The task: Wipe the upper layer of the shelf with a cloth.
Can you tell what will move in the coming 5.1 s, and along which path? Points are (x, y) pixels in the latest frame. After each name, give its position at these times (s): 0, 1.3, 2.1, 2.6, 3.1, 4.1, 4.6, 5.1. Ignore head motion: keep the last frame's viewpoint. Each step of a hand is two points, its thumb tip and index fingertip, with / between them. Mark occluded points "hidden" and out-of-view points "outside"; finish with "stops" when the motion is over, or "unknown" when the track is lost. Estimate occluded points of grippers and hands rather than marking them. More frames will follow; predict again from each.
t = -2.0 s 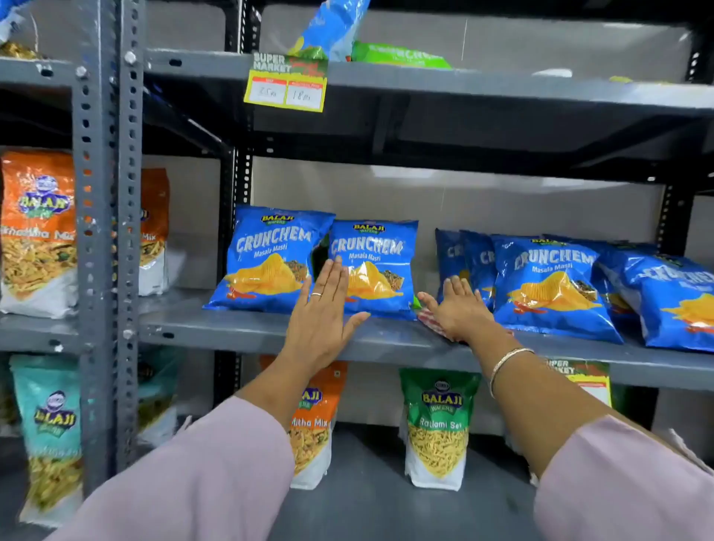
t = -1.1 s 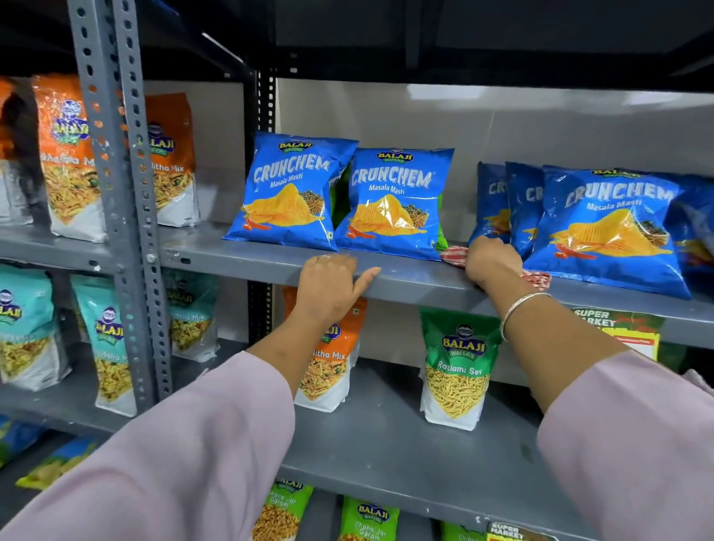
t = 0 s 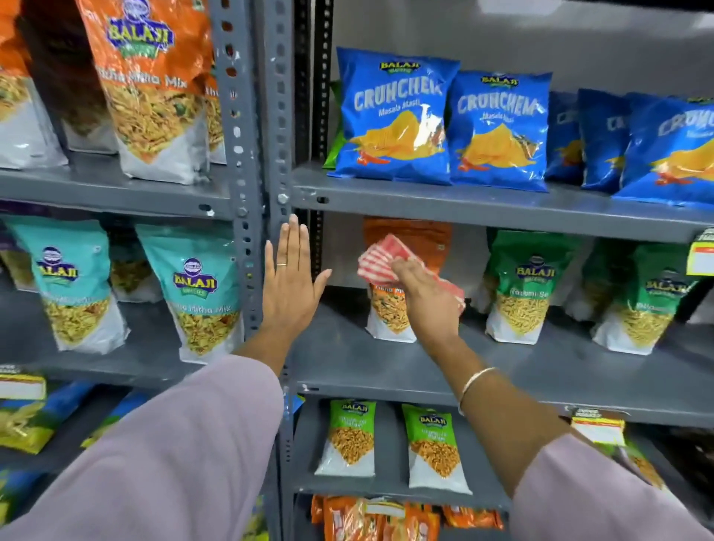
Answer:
red and white checked cloth: (399, 271) (336, 315) (323, 326) (345, 305) (318, 337) (317, 358) (322, 339) (327, 322)
left hand: (325, 265)/(296, 222) (311, 264)/(290, 228) (309, 274)/(290, 237) (312, 267)/(294, 231) stops
right hand: (413, 297)/(392, 266) (334, 311)/(335, 310) (306, 329)/(311, 310) (318, 305)/(336, 300) (304, 330)/(303, 330) (308, 365)/(307, 345) unknown

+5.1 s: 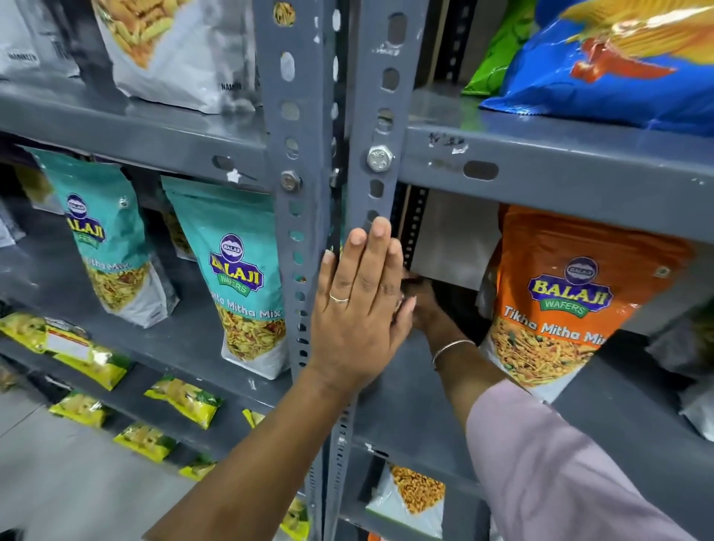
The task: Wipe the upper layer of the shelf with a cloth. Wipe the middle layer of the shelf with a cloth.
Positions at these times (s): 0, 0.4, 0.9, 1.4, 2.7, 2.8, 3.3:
red and white checked cloth: (413, 343) (420, 323) (404, 439) (566, 453) (644, 415) (631, 397) (608, 342)
left hand: (411, 289)/(386, 237) (409, 288)/(385, 235) (411, 284)/(393, 229) (424, 314)/(396, 247) (579, 477)/(517, 451) (570, 480)/(517, 450) (563, 477)/(520, 443)
right hand: (376, 285)/(389, 248) (391, 333)/(392, 297) (411, 443)/(400, 417) (541, 459)/(560, 421) (627, 423)/(645, 395) (615, 403)/(635, 379) (596, 363)/(597, 347)

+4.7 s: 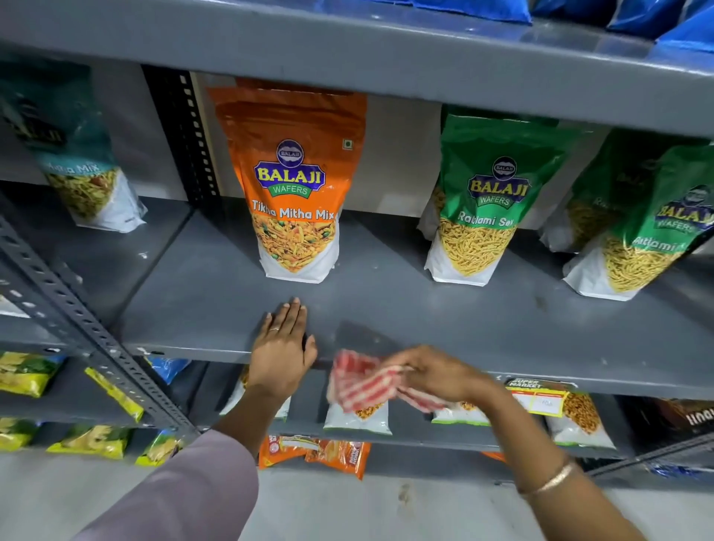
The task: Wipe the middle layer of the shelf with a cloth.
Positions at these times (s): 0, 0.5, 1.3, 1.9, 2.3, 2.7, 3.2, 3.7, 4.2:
red and white checked cloth: (376, 383) (362, 316) (389, 315) (533, 320) (557, 310) (522, 264) (529, 292) (538, 327) (547, 332)
left hand: (305, 339)/(294, 324) (307, 336)/(295, 323) (306, 337)/(294, 325) (494, 337)/(449, 333) (526, 352)/(471, 325) (499, 352)/(466, 335) (502, 346)/(464, 332) (499, 352)/(464, 340) (503, 350)/(462, 346)
right hand: (395, 379)/(372, 372) (345, 329)/(355, 300) (376, 331)/(382, 293) (520, 329)/(524, 298) (543, 317)/(555, 289) (508, 286)/(512, 249) unknown

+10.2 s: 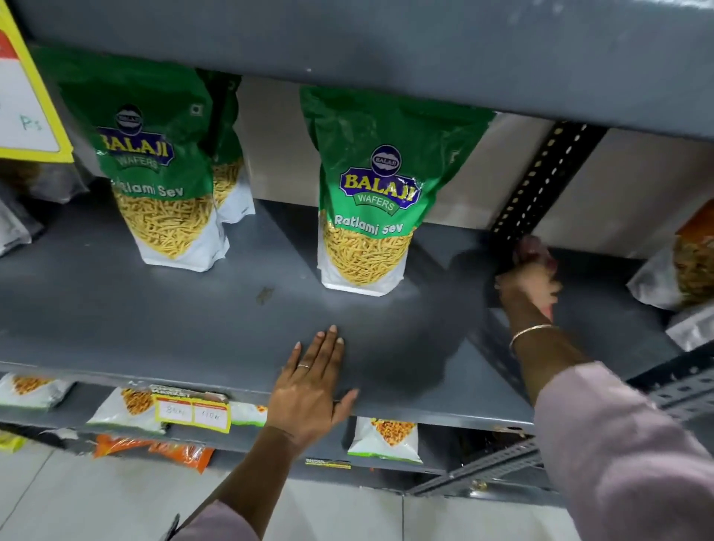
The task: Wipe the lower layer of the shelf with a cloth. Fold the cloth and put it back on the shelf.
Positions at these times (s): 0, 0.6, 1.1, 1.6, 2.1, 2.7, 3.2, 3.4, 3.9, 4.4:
red and white checked cloth: (533, 268) (466, 302) (435, 326) (556, 317) (435, 296) (432, 335) (399, 345) (410, 356) (372, 353) hidden
left hand: (351, 369)/(330, 342) (347, 382)/(328, 350) (353, 371)/(328, 358) (354, 368)/(328, 348) (353, 369)/(326, 351) (352, 375)/(330, 351) (355, 370)/(331, 357) (374, 352)/(359, 335) (366, 331)/(367, 332) unknown
right hand: (516, 276)/(540, 264) (463, 319)/(479, 295) (441, 347)/(439, 316) (554, 334)/(563, 326) (444, 306)/(437, 281) (433, 360)/(440, 327) (411, 341)/(426, 327) (437, 351)/(440, 369) (372, 351)/(365, 333) unknown

